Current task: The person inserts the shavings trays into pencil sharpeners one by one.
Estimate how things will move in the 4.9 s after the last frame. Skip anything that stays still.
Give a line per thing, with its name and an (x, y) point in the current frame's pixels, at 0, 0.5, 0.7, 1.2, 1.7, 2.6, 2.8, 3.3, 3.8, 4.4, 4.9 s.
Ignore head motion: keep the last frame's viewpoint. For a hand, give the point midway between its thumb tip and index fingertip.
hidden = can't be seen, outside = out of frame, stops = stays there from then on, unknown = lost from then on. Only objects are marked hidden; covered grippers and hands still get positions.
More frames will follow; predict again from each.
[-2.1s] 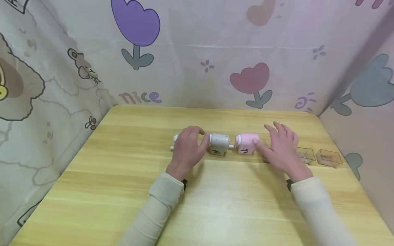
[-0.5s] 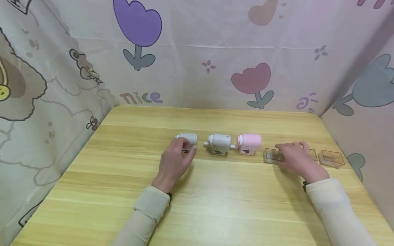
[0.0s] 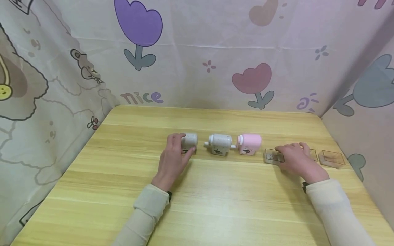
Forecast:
gray pencil sharpener: (188, 142) (190, 142) (190, 142) (189, 144) (194, 149) (201, 153) stops
clear gray shavings tray: (273, 156) (273, 157) (271, 158) (270, 158) (269, 159) (263, 162) (261, 163) (253, 165) (247, 166) (243, 166) (237, 164)
left hand: (185, 143) (185, 141) (184, 142) (183, 146) (188, 150) (196, 153) stops
right hand: (275, 158) (275, 159) (273, 160) (272, 160) (271, 161) (265, 165) (263, 165) (254, 167) (248, 167) (244, 166) (238, 165)

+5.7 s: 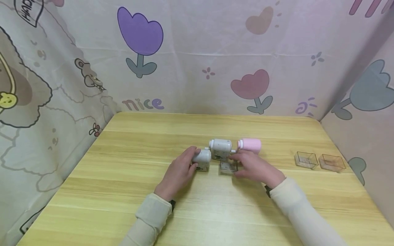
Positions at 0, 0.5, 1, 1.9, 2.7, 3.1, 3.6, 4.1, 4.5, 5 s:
clear gray shavings tray: (228, 167) (225, 167) (223, 168) (218, 167) (214, 167) stops
right hand: (229, 168) (226, 168) (225, 171) (219, 171) (215, 171) (215, 170) stops

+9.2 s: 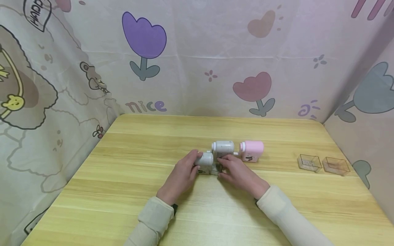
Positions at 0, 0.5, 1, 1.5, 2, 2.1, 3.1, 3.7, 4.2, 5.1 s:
right hand: (215, 168) (214, 168) (212, 168) (212, 168) (212, 168) (212, 168) (211, 168) (210, 168) (208, 166) (208, 164)

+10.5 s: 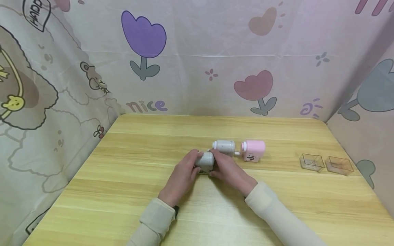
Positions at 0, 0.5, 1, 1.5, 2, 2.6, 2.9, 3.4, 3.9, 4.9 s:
gray pencil sharpener: (205, 162) (192, 155) stops
clear gray shavings tray: (312, 163) (312, 163) (312, 163) (312, 163) (308, 162) (305, 161) (304, 161) (304, 162) (302, 161) (285, 165)
left hand: (197, 163) (184, 156) (186, 152) (207, 168) (208, 173) (208, 176) stops
right hand: (205, 164) (212, 168) (230, 169) (275, 154) (300, 156) (307, 159) (310, 159) (310, 160) (305, 162) (280, 168)

